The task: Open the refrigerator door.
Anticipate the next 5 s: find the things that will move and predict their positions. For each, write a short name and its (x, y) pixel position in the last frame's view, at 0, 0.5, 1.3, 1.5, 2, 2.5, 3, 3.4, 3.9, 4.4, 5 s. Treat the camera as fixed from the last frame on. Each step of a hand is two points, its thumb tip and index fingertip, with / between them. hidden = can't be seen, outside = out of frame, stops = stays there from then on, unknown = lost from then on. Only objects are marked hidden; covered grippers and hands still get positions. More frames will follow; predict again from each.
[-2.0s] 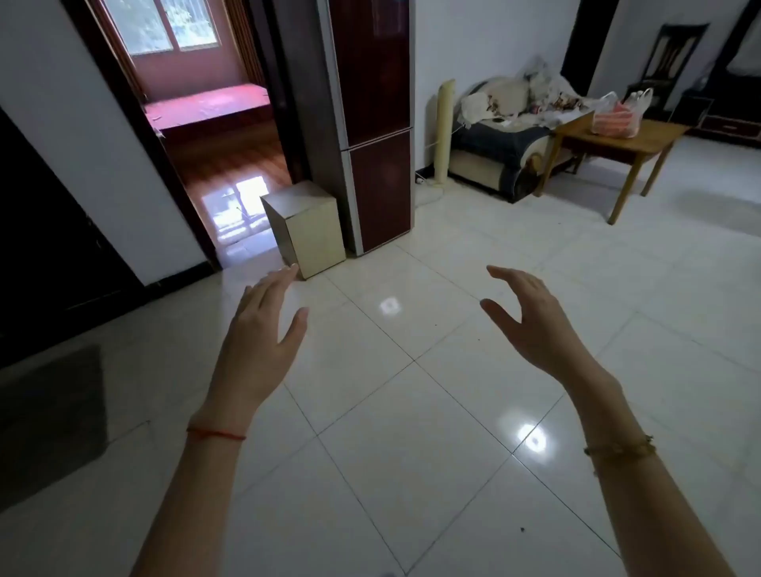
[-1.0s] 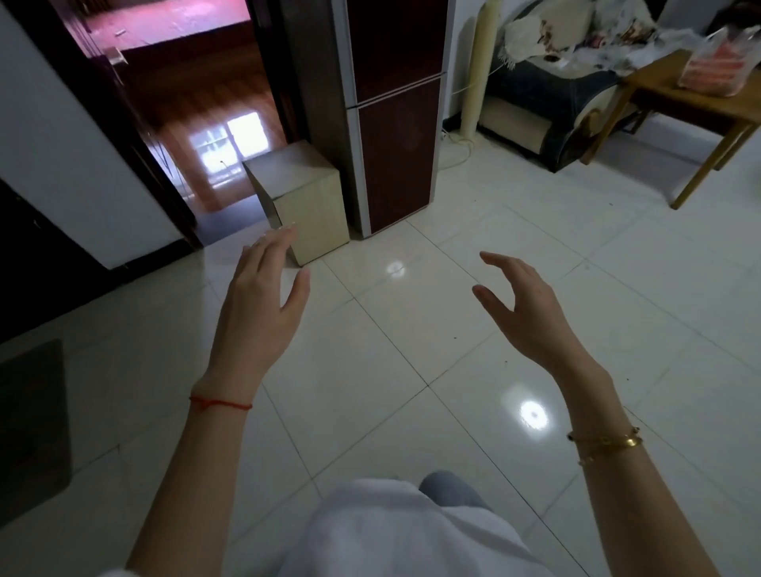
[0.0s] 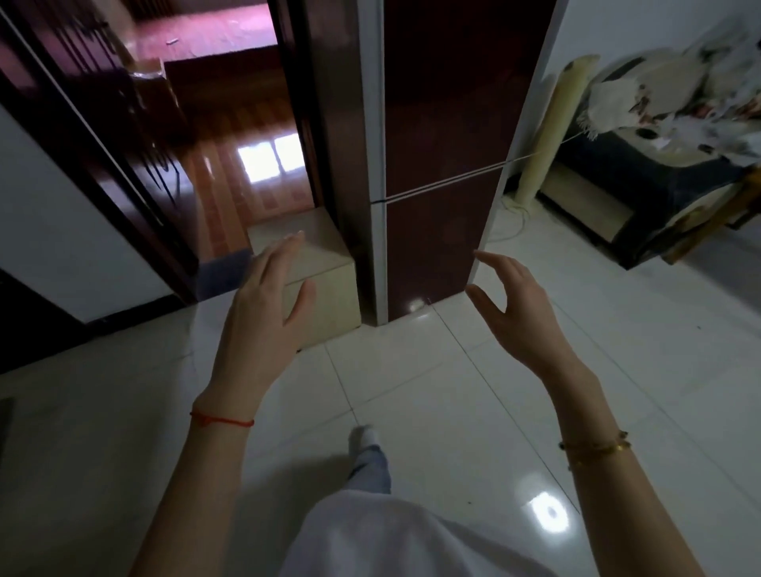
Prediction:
dark red upper refrigerator door: (458, 86) (458, 86) (458, 86) (458, 86) outside outside (491, 1) (527, 15) (606, 12) outside outside
left hand: (307, 281)/(299, 234) (322, 156)/(315, 124) (354, 90)/(343, 64) (364, 89)/(349, 70) (370, 88)/(355, 85) (375, 91)/(371, 96) (429, 116)/(425, 120) (481, 99)/(480, 97) (562, 97)/(566, 56) (655, 97)/(667, 52) (716, 87)/(751, 43)
right hand: (468, 288)/(475, 253) (413, 169)/(422, 147) (395, 50)/(405, 17) (379, 20)/outside (364, 9)/outside (361, 23)/outside (435, 46)/outside (519, 59)/(553, 8) (675, 69)/(726, 16) outside outside

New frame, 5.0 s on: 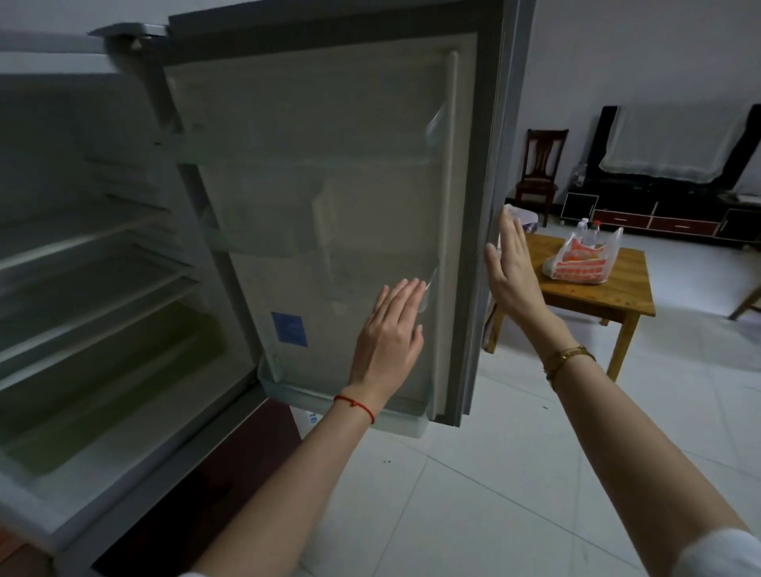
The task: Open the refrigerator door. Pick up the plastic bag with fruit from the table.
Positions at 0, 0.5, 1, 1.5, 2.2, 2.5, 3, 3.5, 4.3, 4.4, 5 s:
dark red upper refrigerator door: (342, 226) (336, 206) (332, 200) (333, 202) (336, 192) (433, 256) stops
left hand: (414, 324)/(418, 280) (435, 279)/(443, 243) (445, 250)/(441, 221) (444, 242)/(437, 214) (453, 243)/(445, 215) (467, 271)/(459, 248) (515, 324)/(510, 307) (586, 285)/(580, 272) (593, 224)/(587, 215) (592, 215)/(586, 207) (585, 220)/(575, 214)
right hand: (487, 244)/(506, 210) (484, 200)/(488, 185) (465, 186)/(465, 176) (457, 182)/(455, 171) (485, 215)/(481, 203) (528, 262)/(529, 244) (627, 333)/(628, 315) (693, 306)/(696, 293) (662, 238)/(665, 233) (658, 229)/(660, 224) (629, 216)/(635, 217)

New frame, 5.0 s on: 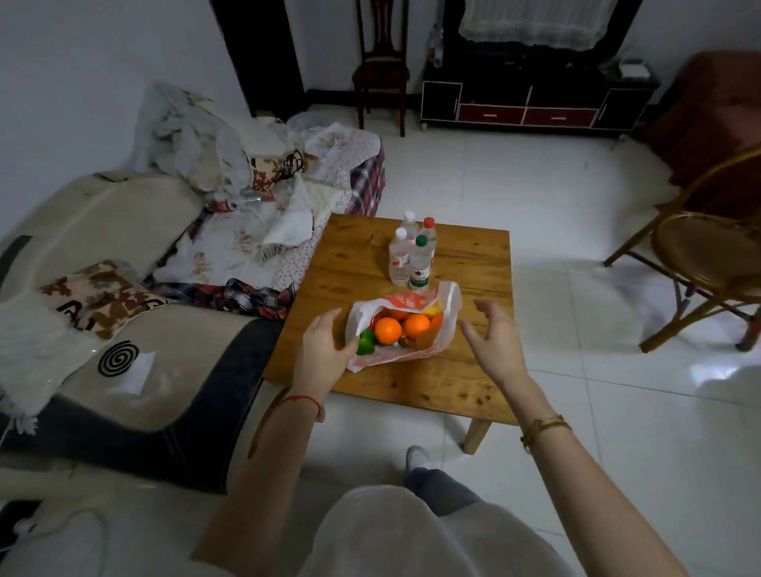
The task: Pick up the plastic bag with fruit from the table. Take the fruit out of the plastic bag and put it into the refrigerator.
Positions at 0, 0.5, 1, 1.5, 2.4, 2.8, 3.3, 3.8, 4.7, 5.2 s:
white and red plastic bag of fruit: (402, 328) (402, 325) (402, 308) (388, 316) outside outside outside hidden hidden hidden
orange: (388, 330) (388, 330) (384, 319) (373, 315) outside outside hidden hidden hidden hidden
left hand: (358, 338)/(340, 310) (359, 320)/(350, 331) (353, 265)/(354, 269) (328, 262)/(327, 271) outside unknown
right hand: (459, 315)/(475, 301) (447, 294)/(454, 292) (445, 269)/(442, 264) (432, 264)/(425, 254) (318, 540)/(294, 542) outside unknown

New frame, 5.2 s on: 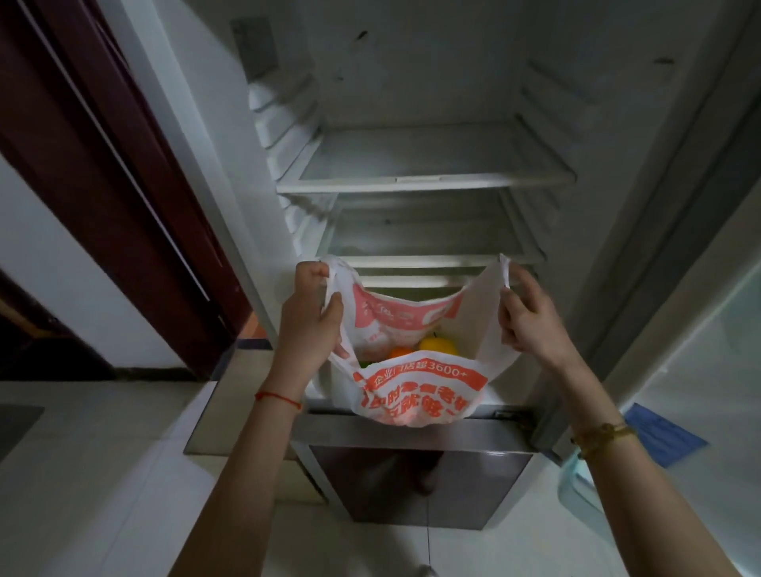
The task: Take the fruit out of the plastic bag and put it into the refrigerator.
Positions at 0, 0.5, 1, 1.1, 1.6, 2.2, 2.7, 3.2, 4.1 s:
white and red plastic bag of fruit: (416, 351) (421, 360) (389, 373) (393, 372) (419, 382) (411, 375) (410, 371) (412, 368) (404, 367)
orange: hidden (385, 405) (385, 405) (385, 405) (385, 405) (384, 414) (391, 361) (399, 259) (319, 137)
left hand: (333, 292)/(328, 275) (338, 333)/(333, 304) (344, 352)/(346, 321) (345, 354)/(347, 322) (349, 370)/(349, 337) (356, 362)/(353, 331) (353, 346)/(351, 314) (353, 324)/(354, 290) (344, 315)/(344, 283)
right hand: (506, 285)/(501, 261) (518, 313)/(527, 307) (421, 394)/(423, 378) (419, 395)/(428, 396) (454, 412)/(457, 343) (385, 431)/(382, 398) (403, 399)/(409, 343) (404, 299)/(426, 240) (318, 167)/(342, 102)

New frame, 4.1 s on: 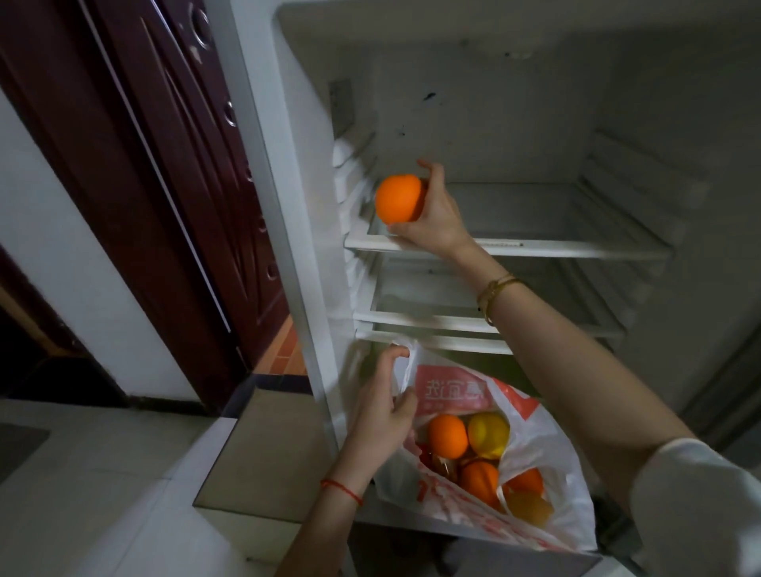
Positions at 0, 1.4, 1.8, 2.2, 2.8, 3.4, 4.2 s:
orange: (447, 435) (440, 435) (439, 433) (459, 401) (532, 254) (461, 201) (461, 206)
left hand: (410, 388)/(412, 352) (408, 408)/(410, 371) (410, 401)/(411, 366) (412, 393)/(417, 355) (423, 383)/(427, 345) (422, 377)/(429, 338) (424, 394)/(426, 357)
right hand: (390, 227)/(419, 164) (436, 453)/(438, 408) (435, 455)/(436, 402) (452, 433)/(472, 373) (511, 277)/(547, 219) (444, 215)/(478, 160) (466, 385)/(464, 395)

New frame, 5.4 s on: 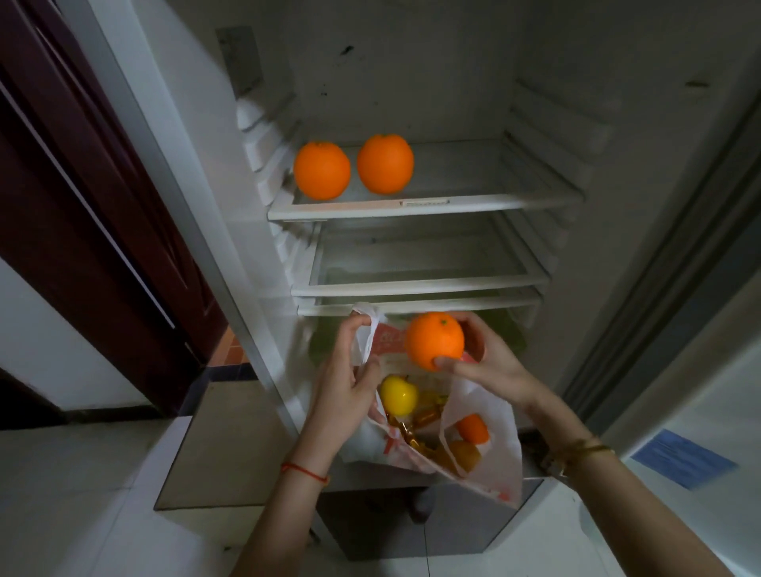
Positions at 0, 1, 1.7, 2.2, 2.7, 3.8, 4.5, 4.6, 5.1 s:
white and red plastic bag of fruit: (434, 410) (438, 398) (435, 411) (436, 412) (445, 407) (448, 402) (446, 403) (445, 403) (433, 401)
orange: (435, 340) (450, 159) stops
orange: (472, 428) (472, 428) (472, 428) (472, 428) (468, 416) (523, 171) (504, 164) stops
left hand: (377, 357)/(378, 320) (378, 342)/(378, 305) (375, 355)/(370, 316) (386, 371)/(383, 335) (393, 362)/(391, 331) (397, 347)/(394, 310) (389, 347)/(384, 311) (386, 348)/(383, 314) (377, 358)/(373, 324)
right hand: (437, 368)/(441, 319) (438, 162)/(471, 137) (444, 290)/(442, 316) (465, 401)/(461, 395) (454, 435)/(452, 379) (498, 192)/(549, 137) (506, 179)/(536, 165) (492, 221)/(497, 231) (405, 401)/(424, 367)

